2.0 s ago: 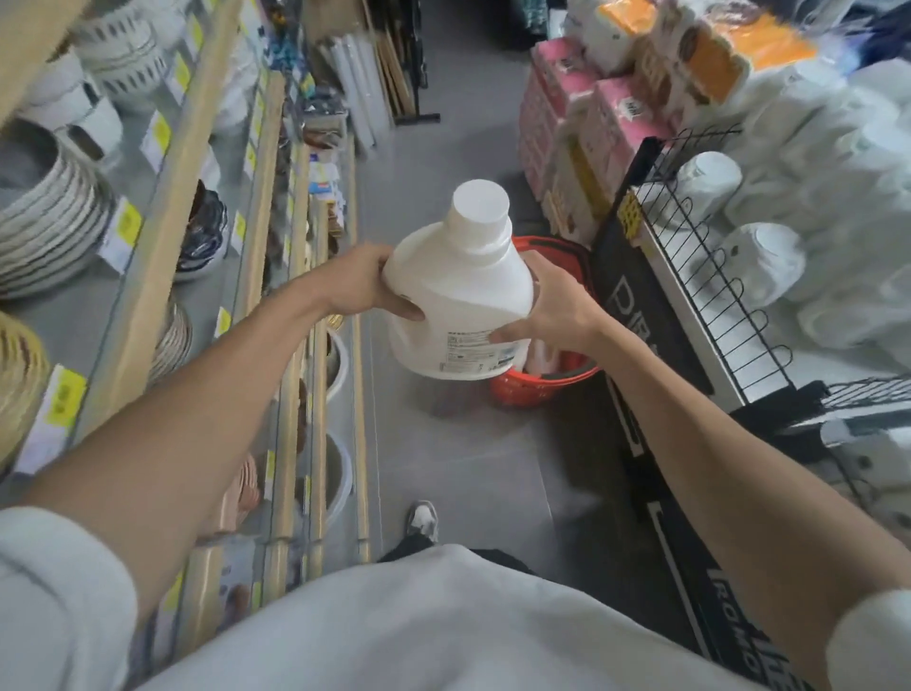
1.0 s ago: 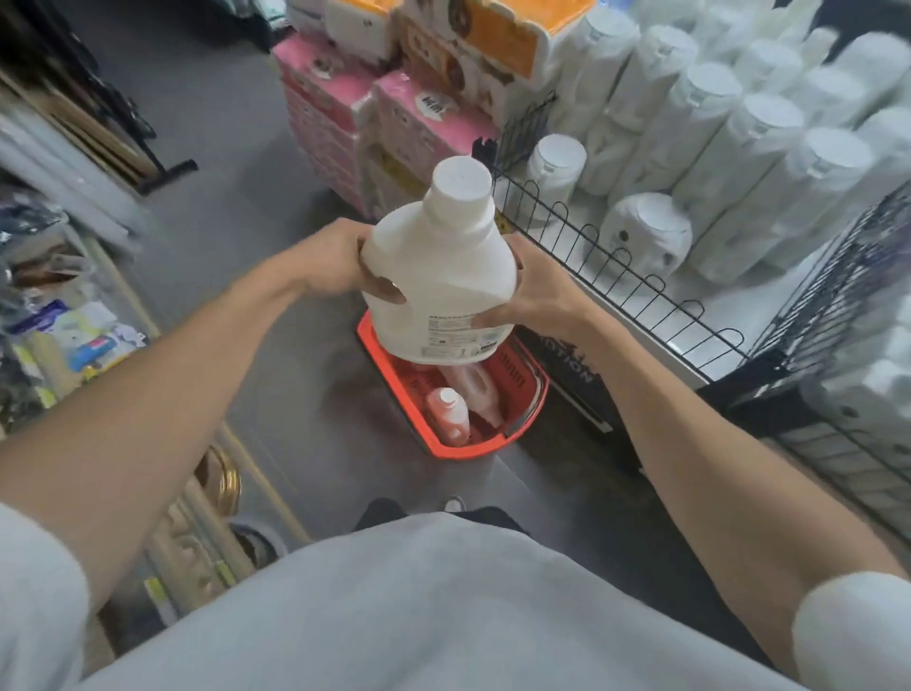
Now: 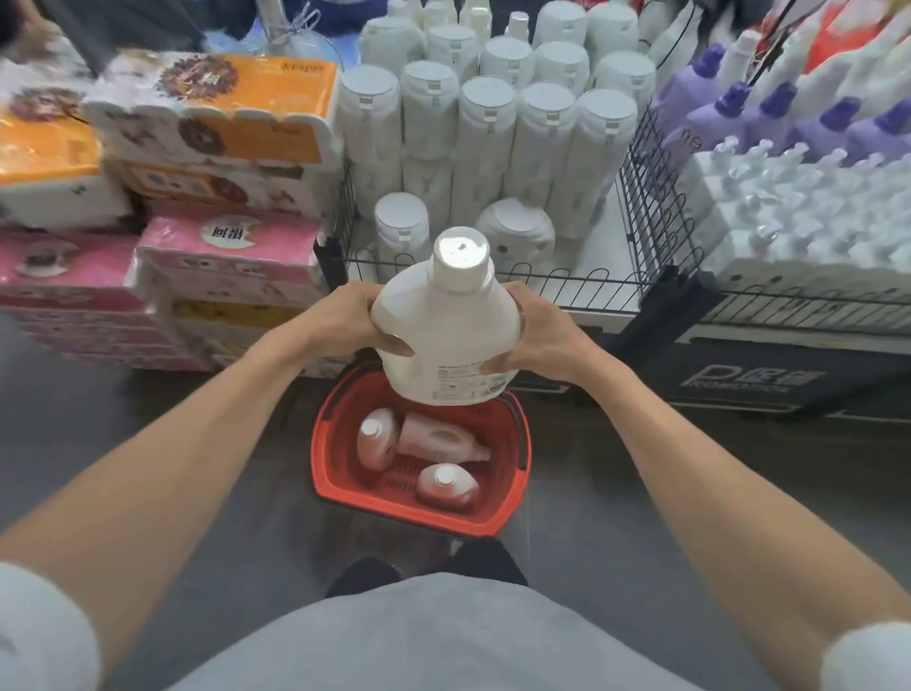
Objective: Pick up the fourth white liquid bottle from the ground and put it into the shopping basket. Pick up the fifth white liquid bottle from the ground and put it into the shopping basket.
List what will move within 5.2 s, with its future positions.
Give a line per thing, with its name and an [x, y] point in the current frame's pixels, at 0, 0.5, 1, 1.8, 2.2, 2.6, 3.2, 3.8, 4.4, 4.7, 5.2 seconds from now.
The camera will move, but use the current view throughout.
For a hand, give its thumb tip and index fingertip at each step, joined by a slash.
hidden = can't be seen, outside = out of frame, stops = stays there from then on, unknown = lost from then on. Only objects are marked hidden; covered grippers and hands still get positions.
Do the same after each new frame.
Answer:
white detergent bottle: [447, 326] [395, 322] [336, 335] [366, 403] [377, 425] [379, 451] [385, 460] [388, 475] [396, 473] [394, 473] [407, 472]
left hand: [407, 357]/[416, 321] [358, 344]/[375, 313] [297, 351]/[320, 321] [340, 414]/[359, 390] [356, 434]/[372, 410] [360, 460]/[372, 439] [363, 469]/[376, 450] [362, 492]/[375, 473] [377, 487]/[384, 467] [374, 476]/[379, 464] [451, 444]/[465, 426]
right hand: [480, 371]/[487, 299] [423, 370]/[446, 304] [364, 388]/[395, 322] [379, 439]/[402, 393] [388, 457]/[409, 415] [384, 477]/[405, 440] [395, 484]/[408, 455] [410, 490]/[414, 468] [414, 489]/[416, 462] [417, 480]/[416, 467] [483, 457]/[491, 443]

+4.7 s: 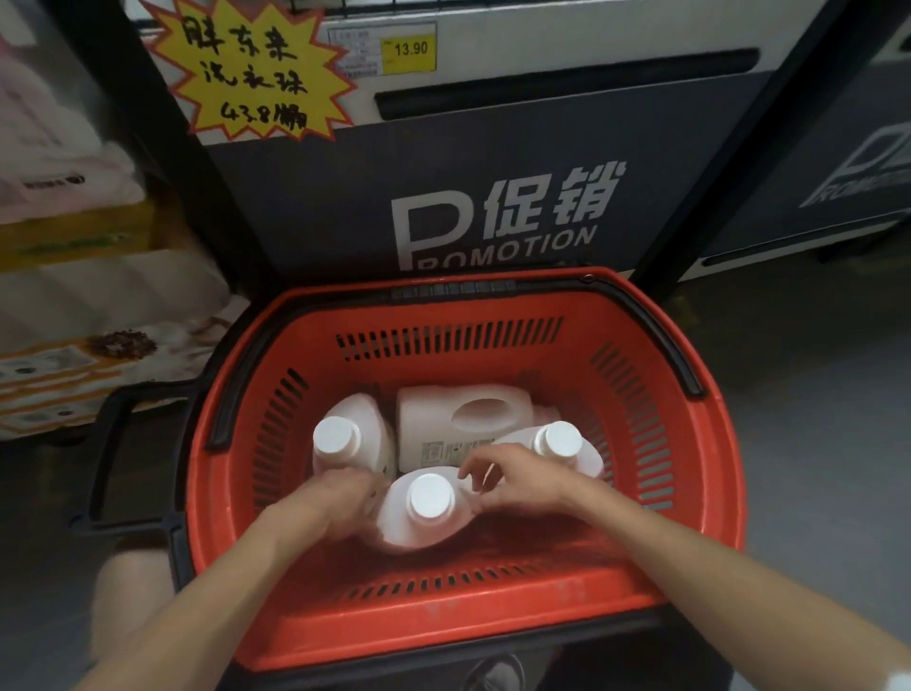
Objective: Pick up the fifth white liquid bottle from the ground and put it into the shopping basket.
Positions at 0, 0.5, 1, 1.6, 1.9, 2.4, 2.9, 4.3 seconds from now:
white detergent bottle: [424, 510] [462, 497] [462, 497] hidden hidden hidden hidden hidden
left hand: [385, 534]/[384, 505] [633, 350]/[621, 301] unknown
right hand: [480, 506]/[467, 479] [710, 364]/[695, 329] unknown

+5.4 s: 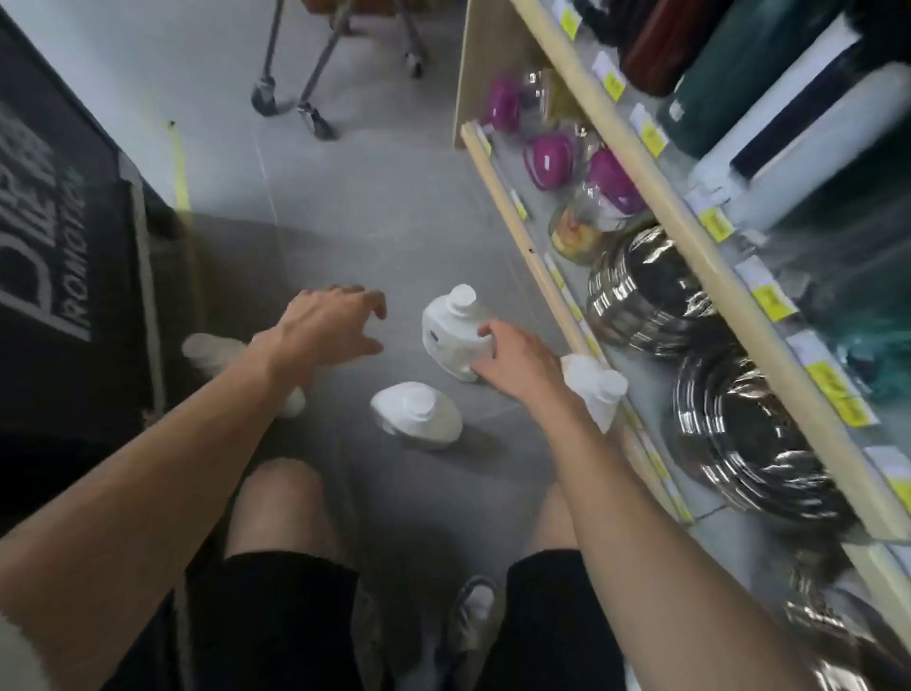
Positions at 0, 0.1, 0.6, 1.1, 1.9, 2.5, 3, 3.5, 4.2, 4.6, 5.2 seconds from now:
white detergent bottle: [417, 415] [417, 415] [417, 415] [417, 412] [426, 397] [741, 11] hidden hidden hidden hidden hidden
left hand: [386, 346]/[383, 312] [384, 370]/[382, 343] [381, 433]/[390, 385] [406, 439]/[408, 390] [411, 424]/[419, 369] unknown
right hand: [475, 362]/[480, 332] [466, 385]/[471, 359] [450, 436]/[453, 389] [428, 452]/[439, 390] [445, 437]/[457, 384] unknown

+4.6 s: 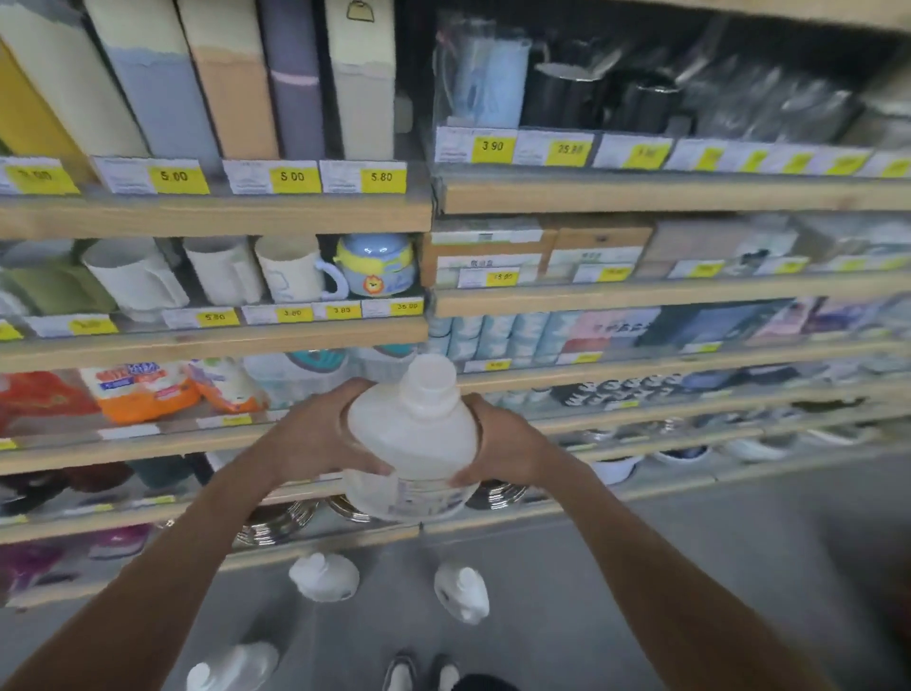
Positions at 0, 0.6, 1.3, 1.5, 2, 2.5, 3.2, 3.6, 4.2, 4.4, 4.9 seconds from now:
white detergent bottle: [411, 442] [644, 460] [852, 494] [881, 481] outside outside outside outside outside outside outside
left hand: [391, 474]/[386, 395] [623, 472]/[640, 407] [828, 496]/[855, 446] [858, 479]/[886, 438] outside outside outside outside outside outside outside
right hand: [449, 484]/[454, 408] [661, 513]/[686, 451] [864, 551]/[892, 505] [890, 534]/outside outside outside outside outside outside outside outside

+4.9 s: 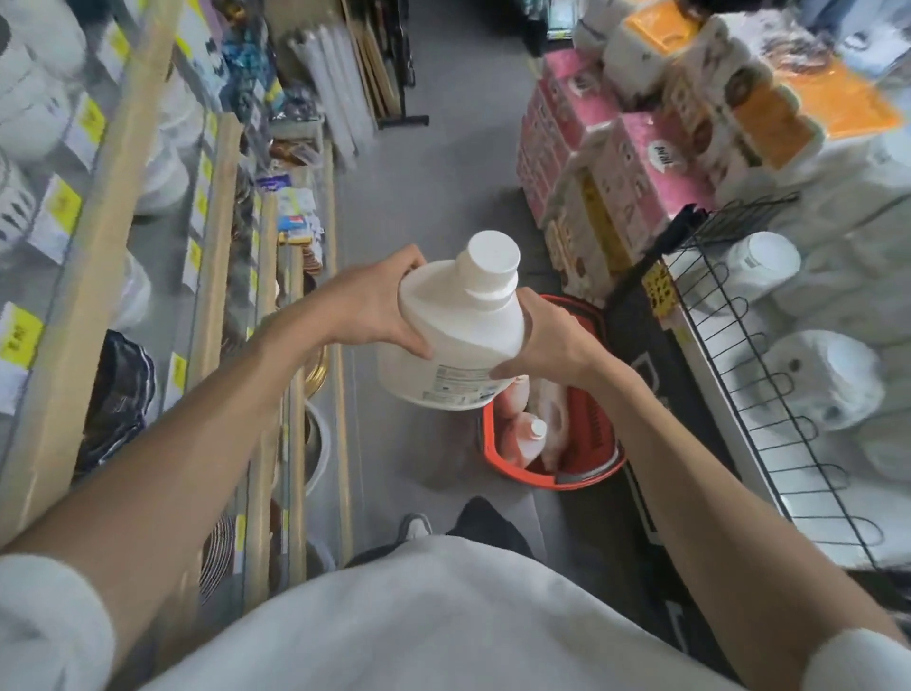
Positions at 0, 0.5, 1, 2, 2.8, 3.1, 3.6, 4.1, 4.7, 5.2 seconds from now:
white detergent bottle: [455, 328] [562, 286] [623, 295] [604, 387] [588, 412] [581, 422] [581, 433] [581, 440] stops
left hand: [437, 364]/[430, 286] [555, 279]/[565, 221] [595, 248]/[635, 207] [576, 343]/[621, 330] [554, 387]/[586, 380] [549, 396]/[581, 390] [555, 408]/[587, 405] [560, 415]/[594, 412] [555, 410]/[588, 406] [565, 420]/[598, 416]
right hand: [489, 376]/[497, 307] [590, 312]/[612, 259] [618, 302]/[674, 273] [583, 387]/[631, 380] [556, 421]/[591, 413] [551, 429]/[584, 422] [553, 437]/[588, 435] [559, 445]/[595, 442] [556, 438]/[588, 434] [562, 443]/[596, 442]

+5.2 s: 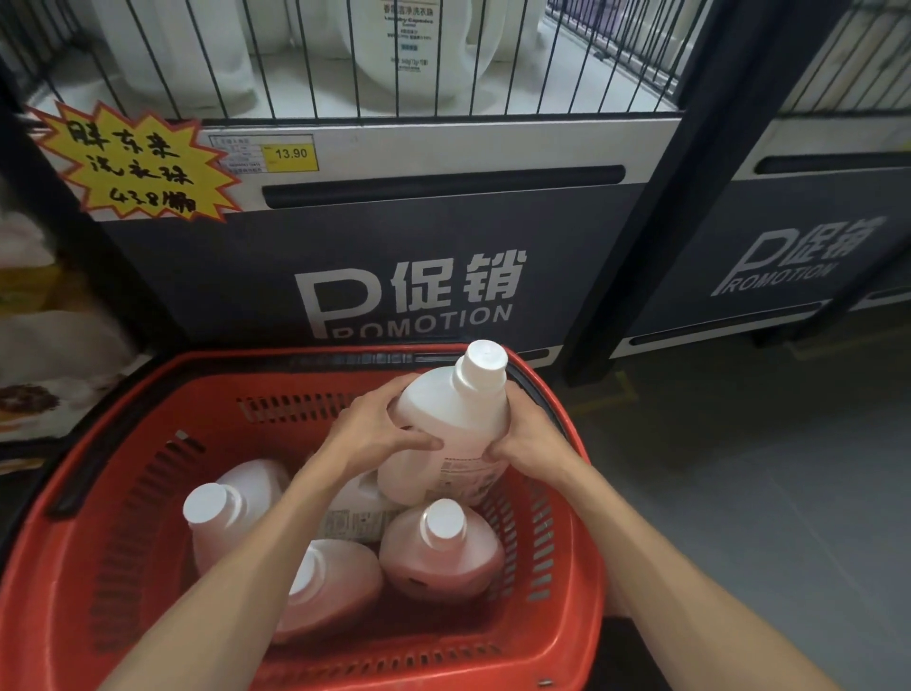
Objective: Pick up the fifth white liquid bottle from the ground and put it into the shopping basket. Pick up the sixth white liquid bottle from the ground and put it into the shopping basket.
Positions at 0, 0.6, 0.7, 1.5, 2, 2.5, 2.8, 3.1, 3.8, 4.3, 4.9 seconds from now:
white detergent bottle: [446, 429] [441, 438] [443, 439] [472, 450] [471, 460] [460, 472] [460, 472] [460, 472] [460, 472] hidden hidden
left hand: [449, 444]/[434, 373] [426, 464]/[419, 390] [428, 464]/[421, 390] [461, 472]/[453, 395] [457, 470]/[457, 416] [450, 392]/[445, 365] [512, 306]/[502, 273] [784, 114]/[745, 93] unknown
right hand: [484, 458]/[478, 387] [473, 459]/[467, 394] [481, 449]/[470, 395] [515, 465]/[513, 410] [523, 478]/[515, 410] [543, 385]/[541, 358] [595, 322]/[588, 299] [877, 176]/[836, 144] unknown

